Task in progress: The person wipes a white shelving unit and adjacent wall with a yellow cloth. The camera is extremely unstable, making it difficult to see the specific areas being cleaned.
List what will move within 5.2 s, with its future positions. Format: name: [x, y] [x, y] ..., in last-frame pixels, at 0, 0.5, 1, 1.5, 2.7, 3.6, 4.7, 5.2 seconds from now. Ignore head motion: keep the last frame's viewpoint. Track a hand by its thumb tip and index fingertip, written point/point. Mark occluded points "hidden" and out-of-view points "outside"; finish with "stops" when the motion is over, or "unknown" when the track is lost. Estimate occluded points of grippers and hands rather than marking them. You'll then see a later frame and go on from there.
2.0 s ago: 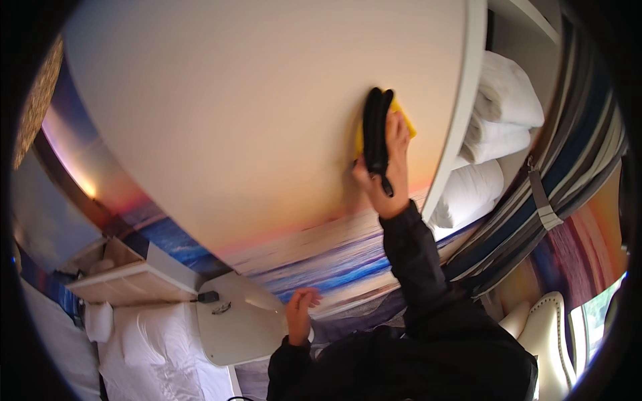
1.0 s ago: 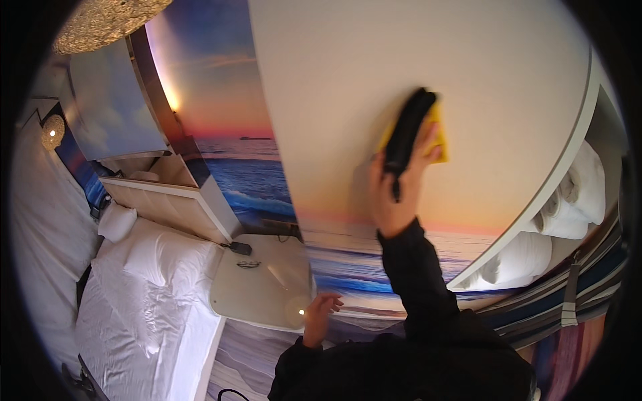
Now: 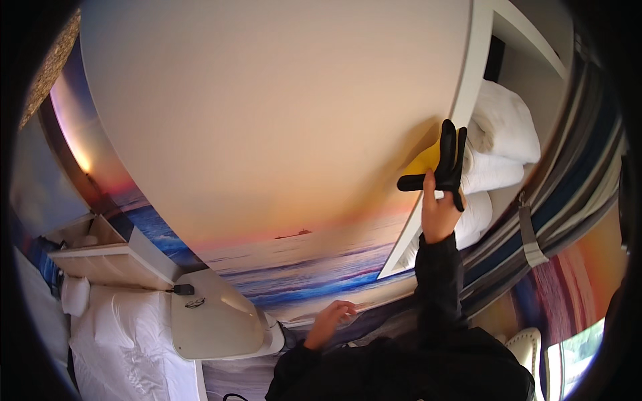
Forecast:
yellow and black cloth: [438, 162] [234, 152] [246, 225] [410, 199] [316, 214] [413, 180] [207, 223] [414, 198]
left hand: [343, 308]/[352, 306] [264, 318]/[272, 312] [242, 308]/[251, 304] [267, 312]/[284, 307] [176, 291]/[189, 293] [254, 293]/[262, 285] [178, 286]/[187, 277] [269, 265]/[281, 259]
right hand: [429, 172]/[437, 167] [223, 194]/[224, 157] [248, 250]/[239, 229] [398, 213]/[412, 199] [301, 223]/[310, 220] [399, 193]/[402, 189] [212, 248]/[207, 235] [388, 212]/[407, 196]

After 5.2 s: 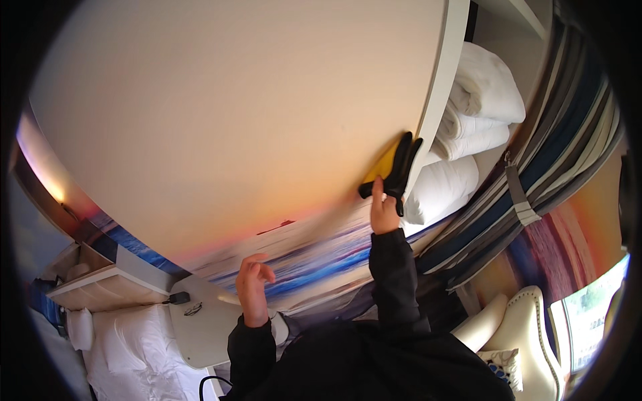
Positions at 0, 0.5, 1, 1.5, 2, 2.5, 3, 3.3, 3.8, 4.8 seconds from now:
yellow and black cloth: [394, 168] [360, 138] [165, 245] [392, 135] [175, 191] [241, 166] [176, 201] [320, 151] [264, 186] [372, 147]
left hand: [253, 266]/[264, 257] [240, 301]/[249, 290] [187, 335]/[196, 325] [257, 287]/[271, 282] [237, 310]/[248, 301] [208, 316]/[219, 309] [215, 305]/[230, 301] [217, 307]/[231, 303] [267, 295]/[279, 291] [231, 307]/[245, 299]
right hand: [368, 188]/[386, 168] [325, 162]/[349, 132] [173, 273]/[165, 258] [370, 154]/[377, 142] [188, 230]/[175, 200] [230, 197]/[252, 156] [199, 232]/[184, 201] [309, 180]/[316, 151] [284, 218]/[271, 175] [340, 161]/[350, 146]

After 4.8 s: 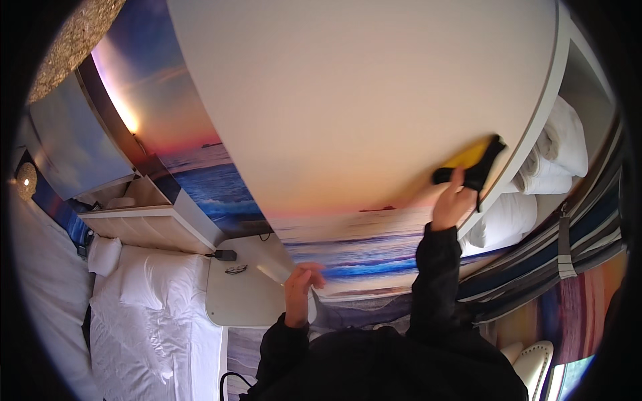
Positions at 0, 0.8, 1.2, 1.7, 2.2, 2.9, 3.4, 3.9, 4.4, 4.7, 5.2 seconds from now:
yellow and black cloth: [471, 164] [399, 160] [483, 167] [480, 168] [447, 157] [253, 175] [392, 196] [398, 190] [351, 167] [265, 182] [288, 184]
left hand: [306, 271]/[320, 267] [301, 263]/[314, 262] [348, 264]/[357, 259] [355, 272]/[360, 265] [315, 264]/[322, 258] [281, 261]/[290, 258] [348, 268]/[355, 264] [360, 275]/[365, 270] [285, 278]/[294, 272] [267, 279]/[277, 275] [262, 279]/[274, 275]
right hand: [446, 168]/[453, 158] [382, 182]/[398, 159] [462, 174]/[460, 171] [459, 176]/[455, 172] [417, 173]/[425, 159] [273, 209]/[259, 173] [389, 216]/[405, 184] [396, 211]/[409, 181] [336, 193]/[344, 160] [283, 211]/[266, 175] [301, 211]/[290, 184]

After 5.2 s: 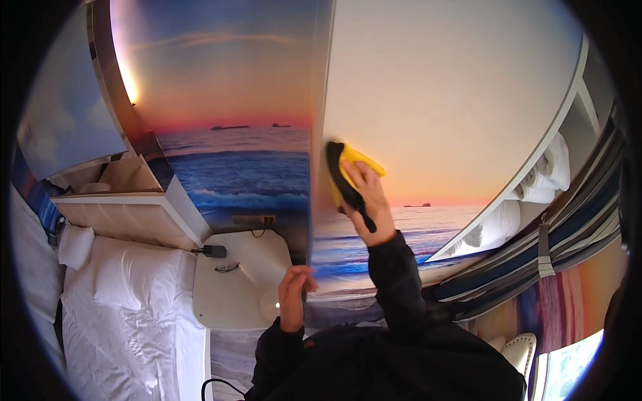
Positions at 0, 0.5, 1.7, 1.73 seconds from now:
yellow and black cloth: [349, 174] [416, 193] [405, 151] [371, 157]
left hand: [301, 275]/[312, 271] [362, 272]/[370, 269] [316, 291]/[326, 286] [312, 291]/[323, 286]
right hand: [357, 203]/[354, 175] [414, 209]/[424, 184] [390, 178]/[408, 152] [361, 181]/[382, 147]

